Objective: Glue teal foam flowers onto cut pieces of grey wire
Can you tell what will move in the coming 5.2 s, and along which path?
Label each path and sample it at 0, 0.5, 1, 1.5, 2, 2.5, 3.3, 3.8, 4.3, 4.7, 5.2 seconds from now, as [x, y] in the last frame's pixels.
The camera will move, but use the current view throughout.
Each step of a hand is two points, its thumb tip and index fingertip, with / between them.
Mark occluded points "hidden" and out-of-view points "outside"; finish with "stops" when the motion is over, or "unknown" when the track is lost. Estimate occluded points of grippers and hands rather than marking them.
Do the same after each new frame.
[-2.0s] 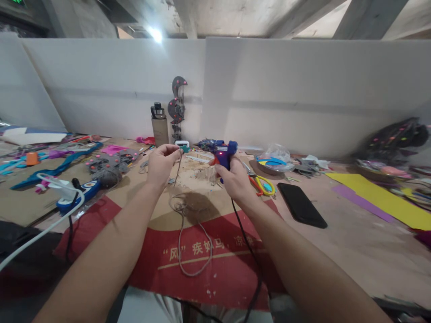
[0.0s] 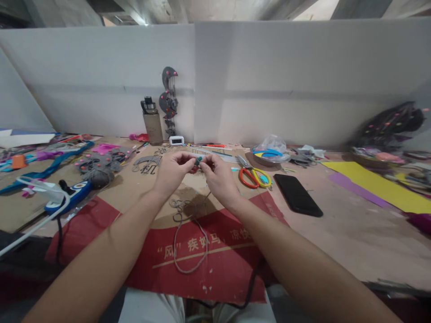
blue hot glue gun: hidden hidden hidden hidden hidden hidden hidden hidden [228, 170] [228, 170] [215, 170]
teal foam flower: [199, 160] [199, 159] [198, 160] [198, 163] [199, 166] [197, 169] [196, 168] [198, 167] [176, 152] [146, 141] [167, 143]
long grey wire strand: [175, 235] [177, 236] [178, 237] [179, 238] [179, 238] [179, 238] [179, 238] [178, 237] [181, 233] [191, 222] [159, 226]
left hand: [199, 159]/[198, 160] [199, 158]/[198, 160] [200, 159]/[197, 160] [199, 160]/[197, 161] [199, 163]/[198, 163] [199, 163]/[195, 167] [199, 161]/[196, 165] [201, 163]/[197, 164] [175, 147]/[172, 150] [144, 141]/[143, 141] [164, 141]/[163, 144]
right hand: [202, 163]/[202, 166] [201, 161]/[203, 166] [202, 160]/[202, 167] [201, 161]/[205, 165] [201, 163]/[202, 165] [198, 165]/[200, 168] [199, 164]/[200, 168] [201, 163]/[202, 167] [197, 164]/[195, 170] [193, 165]/[187, 181] [219, 178]/[221, 177]

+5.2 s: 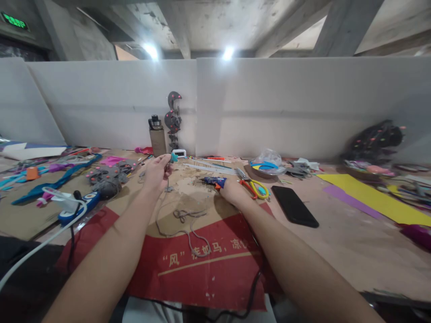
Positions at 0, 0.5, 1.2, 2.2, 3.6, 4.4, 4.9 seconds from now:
blue hot glue gun: [217, 182] [215, 160] [204, 167] [204, 167] [215, 164] [225, 182] hidden
teal foam flower: [174, 157] [179, 161] [182, 163] [182, 162] [185, 163] [200, 170] [201, 173]
long grey wire strand: [165, 235] [164, 236] [165, 236] [165, 237] [166, 236] [174, 234] [175, 241]
left hand: [171, 156]/[170, 158] [178, 159]/[177, 162] [180, 160]/[180, 162] [181, 160]/[181, 161] [184, 161]/[183, 161] [195, 169]/[196, 170] [199, 170]/[198, 172]
right hand: [221, 190]/[223, 189] [212, 174]/[209, 168] [201, 179]/[200, 171] [202, 180]/[199, 171] [209, 176]/[209, 172] [197, 176]/[203, 172] [205, 172]/[205, 174]

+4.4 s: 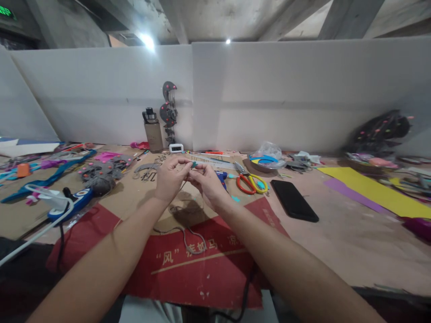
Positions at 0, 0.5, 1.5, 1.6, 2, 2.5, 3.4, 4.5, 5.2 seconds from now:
teal foam flower: [195, 165] [196, 168] [197, 171] [197, 171] [198, 173] [198, 174] [203, 173] [199, 173] [196, 178]
left hand: [190, 164]/[190, 165] [194, 165]/[193, 167] [197, 169]/[194, 171] [197, 170]/[195, 171] [198, 170]/[197, 174] [180, 164]/[178, 169] [186, 170]/[186, 171] [187, 159]/[196, 168] [195, 177]/[198, 176]
right hand: [192, 171]/[199, 167] [200, 167]/[200, 169] [200, 167]/[199, 170] [200, 168]/[200, 171] [201, 170]/[202, 174] [202, 170]/[207, 175] [208, 168]/[212, 175] [203, 170]/[204, 173] [199, 176]/[200, 178]

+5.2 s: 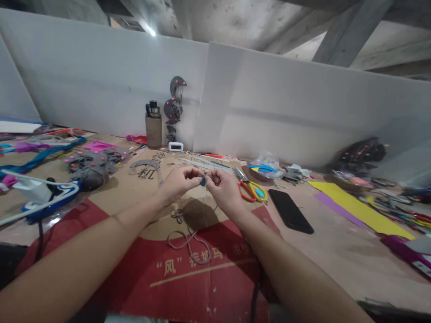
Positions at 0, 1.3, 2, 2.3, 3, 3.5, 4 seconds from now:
blue hot glue gun: hidden [222, 180] [216, 181] [218, 181] [223, 156] [211, 163] [208, 164]
teal foam flower: [203, 180] [178, 158] [164, 149] [172, 151] [180, 157] [182, 158] [184, 161]
long grey wire strand: [170, 243] [187, 238] [159, 254] stops
left hand: [203, 179]/[205, 178] [178, 155]/[176, 156] [161, 145]/[160, 146] [169, 149]/[167, 149] [179, 153]/[175, 152] [181, 155]/[175, 151] [183, 156]/[176, 152]
right hand: [206, 178]/[206, 181] [198, 183]/[193, 185] [214, 169]/[209, 180] [217, 186]/[224, 189] [217, 174]/[217, 162] [207, 178]/[205, 172] [206, 179]/[205, 172]

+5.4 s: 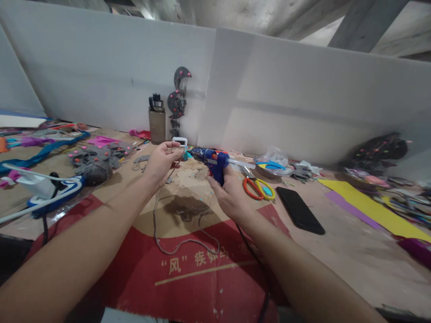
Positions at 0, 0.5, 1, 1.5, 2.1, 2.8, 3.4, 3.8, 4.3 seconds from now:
blue hot glue gun: [214, 161] [214, 161] [214, 161] [219, 159] [217, 159] [218, 159] [219, 160] [223, 157] [219, 173]
teal foam flower: [187, 155] [187, 156] [186, 155] [186, 154] [187, 154] [187, 153] [187, 154] [188, 154] [196, 159]
left hand: [186, 151]/[179, 146] [187, 152]/[180, 146] [186, 150]/[180, 146] [186, 152]/[181, 148] [186, 152]/[181, 147] [186, 151]/[181, 146] [186, 152]/[181, 146] [186, 152]/[182, 147] [195, 158]/[194, 154]
right hand: [210, 175]/[209, 165] [210, 175]/[209, 165] [209, 176]/[209, 164] [212, 174]/[213, 170] [211, 175]/[212, 167] [212, 174]/[214, 171] [212, 174]/[212, 168] [216, 171]/[219, 163] [222, 178]/[228, 177]

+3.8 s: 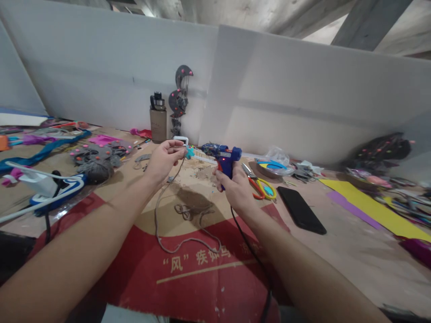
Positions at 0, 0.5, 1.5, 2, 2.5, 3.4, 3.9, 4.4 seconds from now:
blue hot glue gun: [225, 156] [220, 173] hidden hidden hidden hidden hidden hidden
teal foam flower: [190, 153] [197, 158] [205, 165] [210, 163] [210, 165] [209, 166] stops
left hand: [188, 151]/[183, 146] [197, 157]/[195, 153] [207, 164]/[204, 161] [211, 168]/[206, 163] [210, 170]/[208, 165] [208, 166]/[206, 165] stops
right hand: [218, 170]/[221, 162] [223, 178]/[229, 177] [208, 166]/[209, 167] [214, 165]/[212, 168] [214, 166]/[213, 169] [213, 166]/[212, 170] stops

